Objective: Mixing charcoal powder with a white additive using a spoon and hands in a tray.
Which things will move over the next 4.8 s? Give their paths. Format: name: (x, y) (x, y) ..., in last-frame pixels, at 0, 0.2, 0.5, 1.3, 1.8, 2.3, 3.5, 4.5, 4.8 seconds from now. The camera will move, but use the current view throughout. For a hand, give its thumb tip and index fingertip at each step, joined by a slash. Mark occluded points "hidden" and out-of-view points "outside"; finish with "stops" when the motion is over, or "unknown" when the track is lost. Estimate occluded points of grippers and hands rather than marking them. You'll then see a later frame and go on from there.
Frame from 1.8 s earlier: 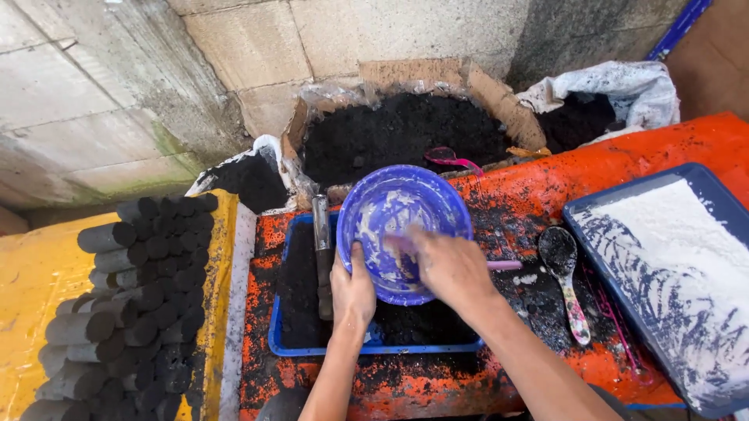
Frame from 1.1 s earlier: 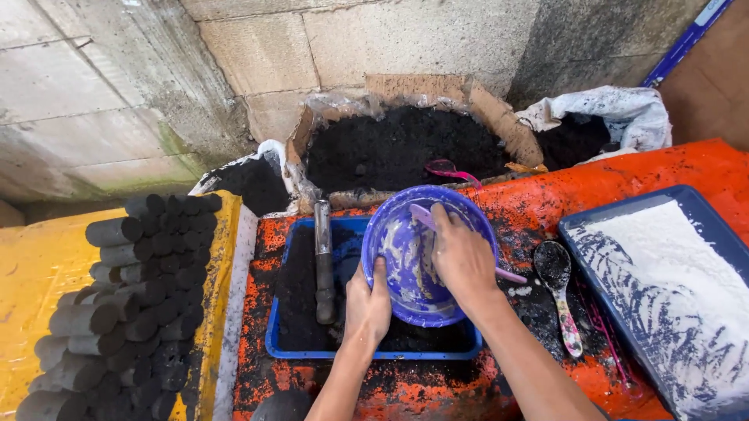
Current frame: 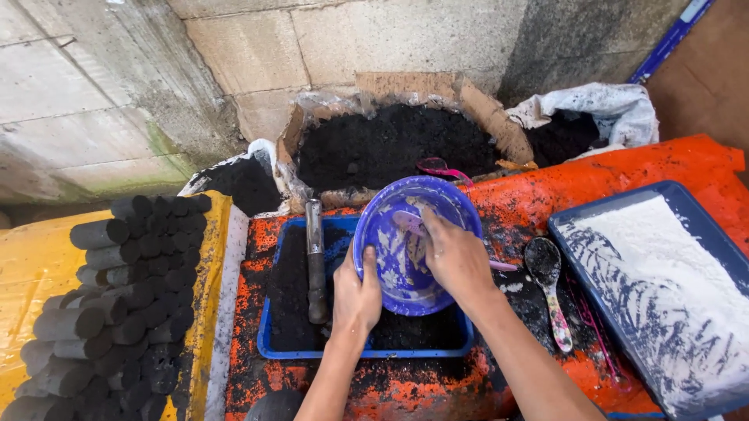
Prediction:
purple plastic bowl: (417, 244) (414, 248) (411, 246) (396, 241) (398, 244) (388, 241) (400, 246) (396, 236) (415, 253)
pink plastic rice spoon: (445, 240) (425, 252) (422, 262) (424, 265) (431, 263) (447, 255) (458, 249) (443, 251) (426, 250)
left hand: (372, 250)/(369, 231) (365, 253)/(364, 237) (362, 251)/(359, 242) (351, 246)/(340, 230) (357, 248)/(348, 229) (345, 250)/(337, 225) (357, 264)/(348, 239) (348, 254)/(344, 229) (370, 258)/(361, 237)
right hand: (430, 243)/(419, 220) (412, 255)/(401, 239) (401, 266)/(391, 257) (409, 264)/(391, 253) (421, 268)/(403, 258) (422, 251)/(404, 240) (439, 247)/(426, 230) (426, 246)/(408, 236) (413, 251)/(397, 239)

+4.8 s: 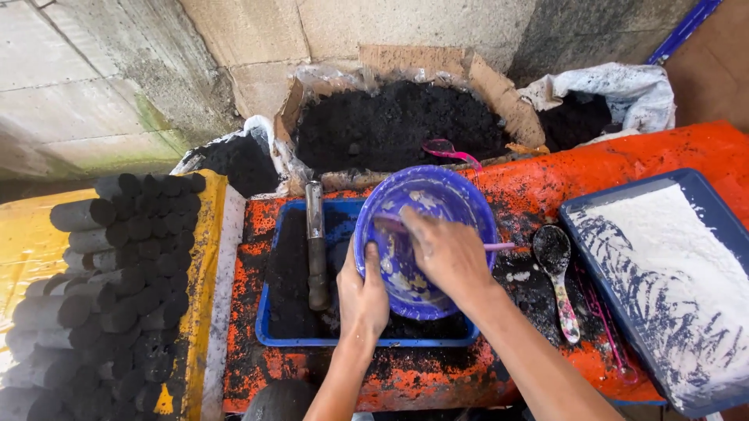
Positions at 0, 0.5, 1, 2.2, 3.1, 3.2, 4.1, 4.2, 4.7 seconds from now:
purple plastic bowl: (425, 241) (418, 235) (415, 220) (424, 207) (453, 219) (459, 220) (380, 84) (379, 83) (398, 117)
pink plastic rice spoon: (435, 237) (441, 254) (444, 248) (476, 229) (434, 249) (437, 250) (469, 259) (469, 256) (467, 247)
left hand: (377, 245)/(367, 222) (370, 240)/(360, 218) (366, 234)/(362, 204) (374, 223)/(365, 186) (412, 237)/(406, 198) (412, 238)/(408, 198) (334, 78)/(326, 77) (336, 78)/(331, 80) (357, 113)/(341, 107)
right hand: (421, 238)/(404, 225) (424, 259)/(399, 247) (414, 246)/(396, 245) (454, 232)/(441, 217) (420, 254)/(417, 237) (425, 255)/(427, 238) (438, 265)/(451, 235) (436, 265)/(450, 233) (438, 269)/(451, 219)

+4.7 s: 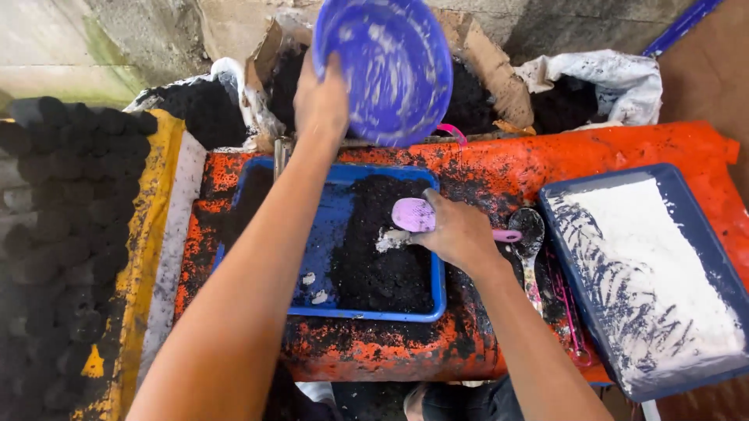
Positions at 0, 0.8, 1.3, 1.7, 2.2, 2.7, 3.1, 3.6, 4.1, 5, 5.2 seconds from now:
purple plastic bowl: (383, 68) (383, 200) (377, 184) (376, 187) (396, 177) (396, 167) (424, 158) (488, 154) (499, 171) (500, 182) (498, 182)
pink plastic rice spoon: (442, 222) (452, 215) (429, 212) (421, 212) (444, 196) (445, 179) (473, 174) (525, 184) (538, 200) (537, 212) (536, 213)
left hand: (335, 55)/(318, 50) (347, 204)/(335, 188) (344, 195)/(335, 191) (343, 198)/(331, 196) (350, 205)/(325, 216) (536, 229)/(541, 166) (485, 187)/(456, 152) (308, 282)/(305, 244) (323, 303)/(316, 280) (322, 299)/(318, 288) (338, 300)/(329, 267)
right hand: (410, 242)/(429, 191) (431, 222)/(437, 185) (503, 201)/(518, 200) (417, 231)/(417, 235) (446, 202)/(461, 206) (443, 186)/(439, 201) (483, 186)/(479, 196) (516, 193)/(509, 191) (531, 206)/(548, 211) (528, 219)/(545, 224) (523, 219)/(542, 224)

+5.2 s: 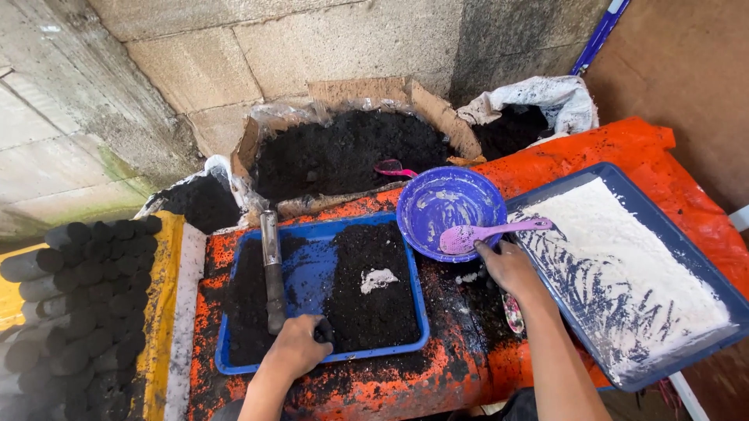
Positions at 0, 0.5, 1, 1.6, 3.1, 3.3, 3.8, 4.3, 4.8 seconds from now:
left hand: (329, 347)/(319, 319) (337, 357)/(337, 340) (372, 282)/(363, 276) (340, 333)/(330, 323) (358, 269)/(355, 262) (355, 270)/(355, 261) (366, 263)/(353, 251) (356, 283)/(360, 267) (372, 285)/(360, 259)
right hand: (475, 241)/(499, 241) (473, 245)/(499, 244) (475, 248)/(496, 261) (470, 243)/(497, 242) (373, 300)/(374, 265) (371, 289)/(371, 264) (361, 282)/(362, 264) (369, 287)/(369, 276) (377, 273)/(381, 271)

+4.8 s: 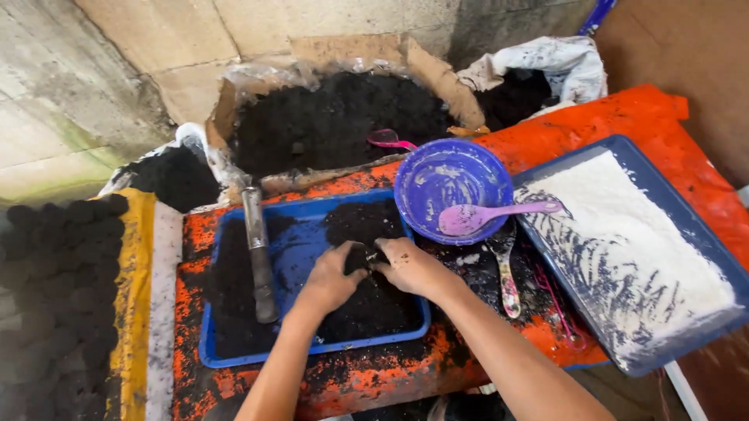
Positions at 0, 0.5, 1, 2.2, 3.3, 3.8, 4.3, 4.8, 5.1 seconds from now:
left hand: (369, 269)/(355, 240) (347, 264)/(345, 254) (352, 267)/(346, 245) (354, 277)/(344, 253) (286, 239)/(287, 228) (415, 188)/(416, 169) (363, 327)/(320, 271) (350, 288)/(342, 254) (345, 276)/(346, 279)
right hand: (375, 257)/(378, 253) (366, 276)/(374, 238) (358, 262)/(370, 270) (383, 279)/(376, 243) (350, 314)/(333, 291) (369, 313)/(353, 277) (362, 271)/(357, 263) (378, 273)/(374, 243) (367, 277)/(370, 271)

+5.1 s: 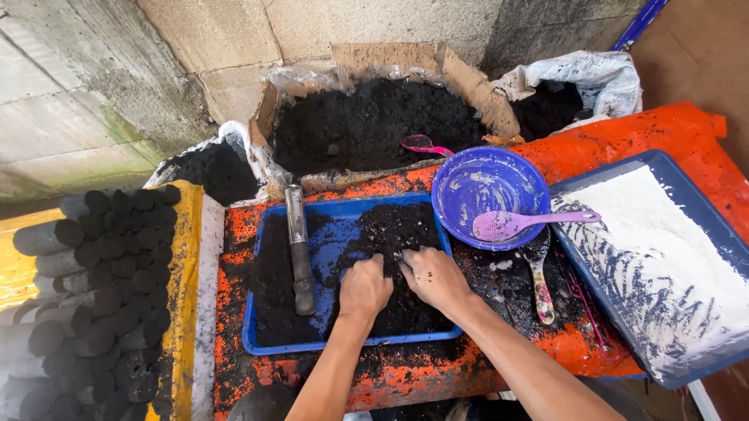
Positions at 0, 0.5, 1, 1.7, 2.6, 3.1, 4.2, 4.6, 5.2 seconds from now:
left hand: (379, 273)/(380, 276) (403, 282)/(371, 254) (431, 330)/(406, 251) (391, 271)/(391, 274) (397, 258)/(372, 241) (393, 302)/(373, 258) (384, 250)/(374, 281) (380, 255)/(373, 260) (383, 252)/(374, 269)
right hand: (402, 275)/(404, 270) (411, 271)/(411, 248) (424, 277)/(429, 272) (426, 268)/(433, 255) (412, 258)/(414, 245) (403, 310)/(401, 258) (391, 256)/(403, 250) (403, 252)/(412, 237) (396, 250)/(407, 238)

